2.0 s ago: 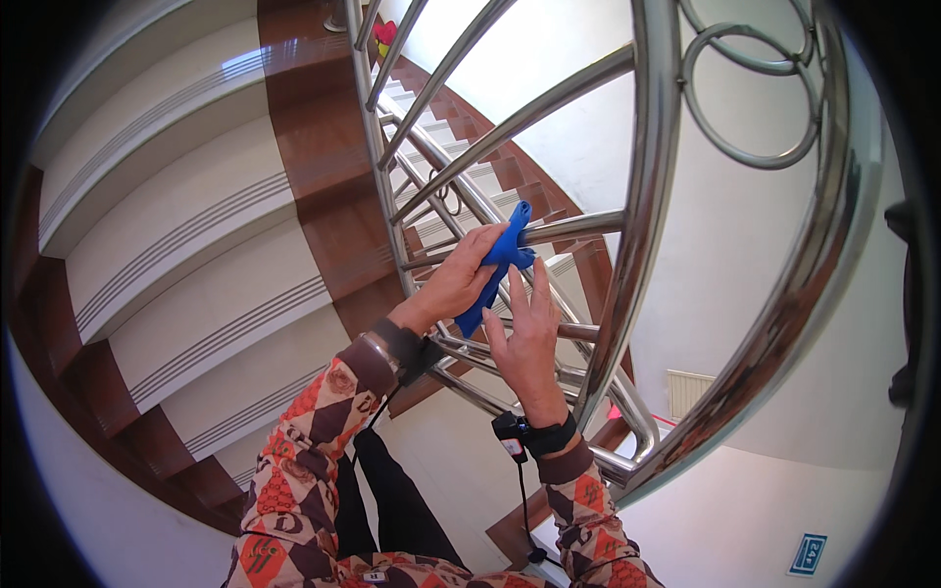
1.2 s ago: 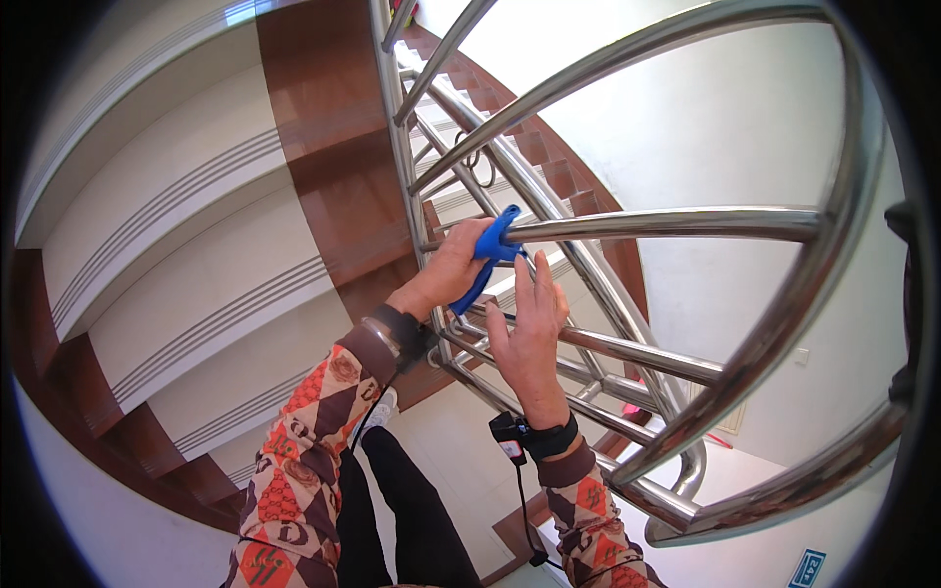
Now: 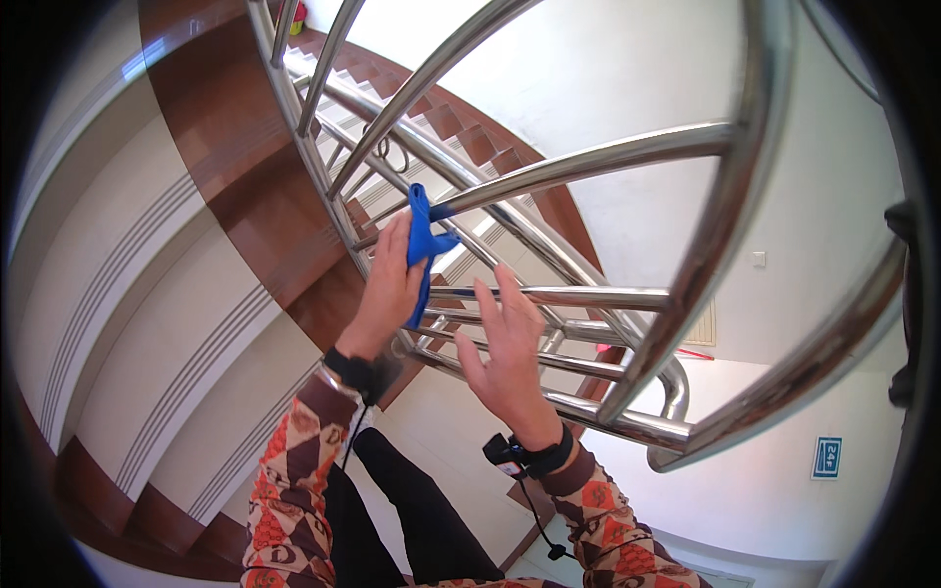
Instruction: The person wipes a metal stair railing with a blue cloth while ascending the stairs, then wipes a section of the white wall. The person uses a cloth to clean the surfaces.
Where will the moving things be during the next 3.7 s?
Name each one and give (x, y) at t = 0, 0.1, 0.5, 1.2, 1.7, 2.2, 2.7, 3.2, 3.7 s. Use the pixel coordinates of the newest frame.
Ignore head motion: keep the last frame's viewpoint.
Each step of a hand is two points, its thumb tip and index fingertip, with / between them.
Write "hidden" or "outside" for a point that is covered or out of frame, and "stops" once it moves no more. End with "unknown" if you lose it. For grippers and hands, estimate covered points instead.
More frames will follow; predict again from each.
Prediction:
blue cloth: (423, 244) (447, 252) (549, 279) (474, 282) (413, 243) (396, 258) (422, 251) (484, 262) (464, 264)
left hand: (418, 260)/(408, 211) (443, 276)/(434, 222) (537, 303)/(554, 256) (467, 297)/(475, 262) (412, 255)/(409, 221) (397, 263)/(394, 233) (417, 262)/(413, 228) (478, 278)/(481, 218) (459, 277)/(464, 236)
right hand: (463, 338)/(479, 281) (480, 347)/(500, 291) (520, 345)/(542, 297) (477, 340)/(487, 296) (420, 292)/(433, 251) (418, 298)/(431, 252) (437, 301)/(454, 256) (474, 334)/(503, 286) (475, 320)/(500, 275)

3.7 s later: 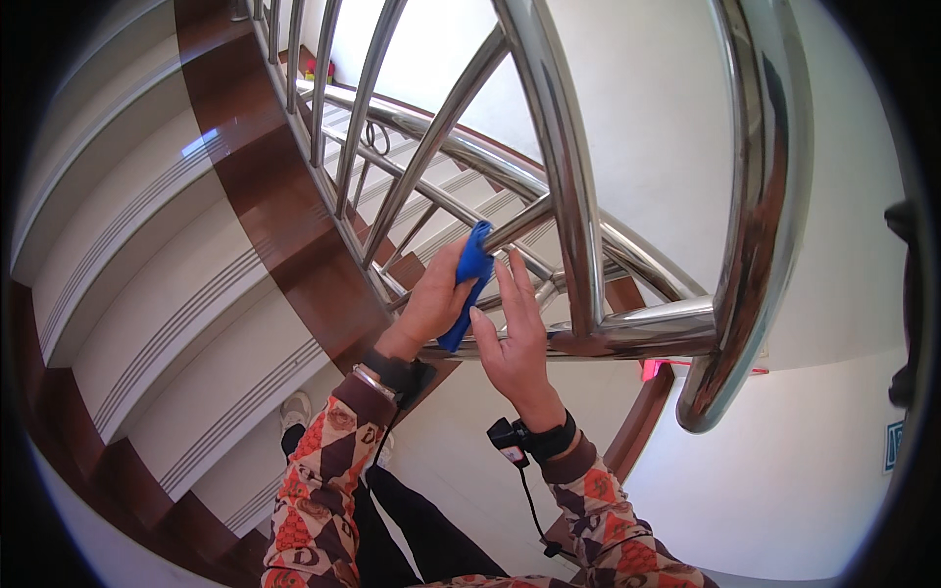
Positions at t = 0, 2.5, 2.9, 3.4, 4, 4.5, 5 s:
blue cloth: (473, 266) (416, 323) (448, 322) (594, 308) (521, 297) (476, 319) (487, 327)
left hand: (470, 281)/(471, 236) (418, 321)/(420, 298) (446, 334)/(436, 278) (572, 346)/(592, 285) (519, 315)/(515, 257) (483, 333)/(470, 283) (488, 344)/(472, 300)
right hand: (478, 313)/(500, 262) (458, 349)/(469, 308) (490, 406)/(500, 355) (567, 389)/(587, 347) (538, 338)/(540, 306) (515, 352)/(507, 323) (536, 373)/(539, 336)

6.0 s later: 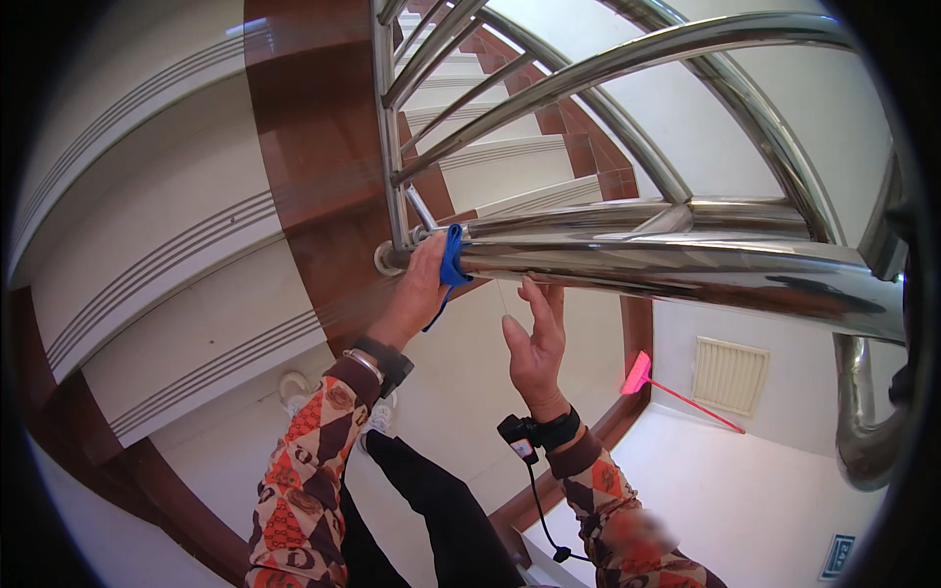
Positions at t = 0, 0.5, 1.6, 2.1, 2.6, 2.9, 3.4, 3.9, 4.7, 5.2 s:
blue cloth: (451, 262) (419, 256) (380, 183) (449, 255) (450, 286) (560, 191) (501, 153) (468, 177) (424, 200) (398, 218)
left hand: (450, 280)/(444, 232) (421, 269)/(417, 230) (423, 216)/(429, 206) (468, 180)/(467, 170) (461, 220)/(484, 197) (531, 200)/(563, 189) (500, 188)/(521, 175) (463, 196)/(487, 178) (424, 213)/(441, 203) (410, 228)/(421, 215)
right hand: (503, 321)/(517, 279) (469, 304)/(471, 268) (477, 263)/(477, 233) (522, 252)/(519, 224) (491, 252)/(490, 230) (529, 239)/(522, 221) (546, 246)/(533, 233) (509, 231)/(502, 219) (454, 224)/(447, 213) (441, 225)/(431, 217)

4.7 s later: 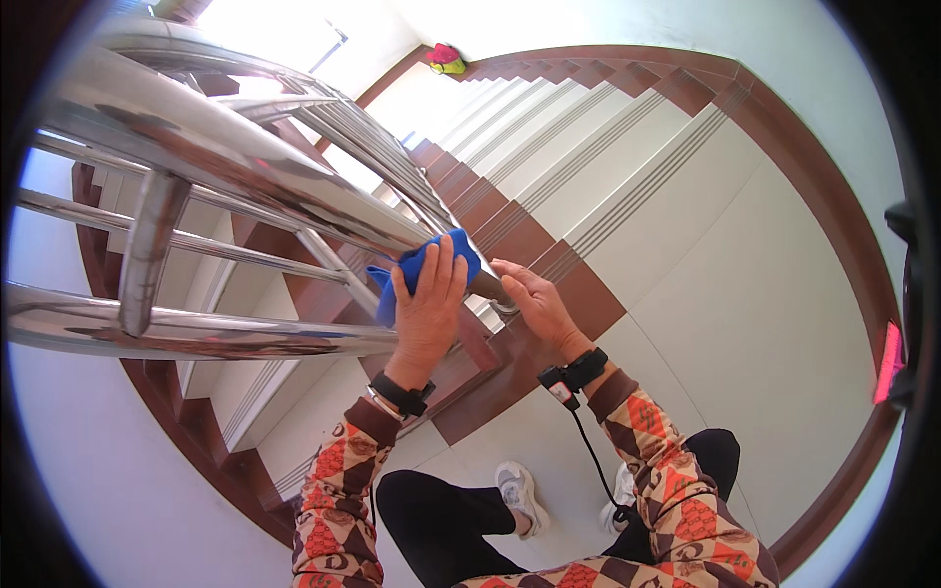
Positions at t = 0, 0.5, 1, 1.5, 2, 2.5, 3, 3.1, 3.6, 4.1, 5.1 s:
blue cloth: (428, 269) (454, 298) (454, 328) (435, 322) (422, 336) (217, 398) (314, 360) (318, 358) (379, 355) (412, 353) (470, 336)
left hand: (446, 286)/(457, 260) (483, 303)/(487, 277) (479, 330)/(481, 308) (447, 329)/(434, 307) (445, 341)/(430, 316) (251, 410)/(200, 400) (334, 371)/(304, 354) (338, 371)/(310, 353) (397, 360)/(379, 344) (421, 361)/(409, 343) (480, 351)/(467, 316)
right hand: (504, 278)/(494, 263) (508, 283)/(498, 275) (503, 312)/(494, 303) (466, 319)/(455, 309) (446, 346)/(436, 327) (333, 404)/(300, 364) (357, 395)/(331, 356) (361, 405)/(329, 371) (403, 371)/(386, 359) (425, 358)/(415, 350) (479, 348)/(465, 342)

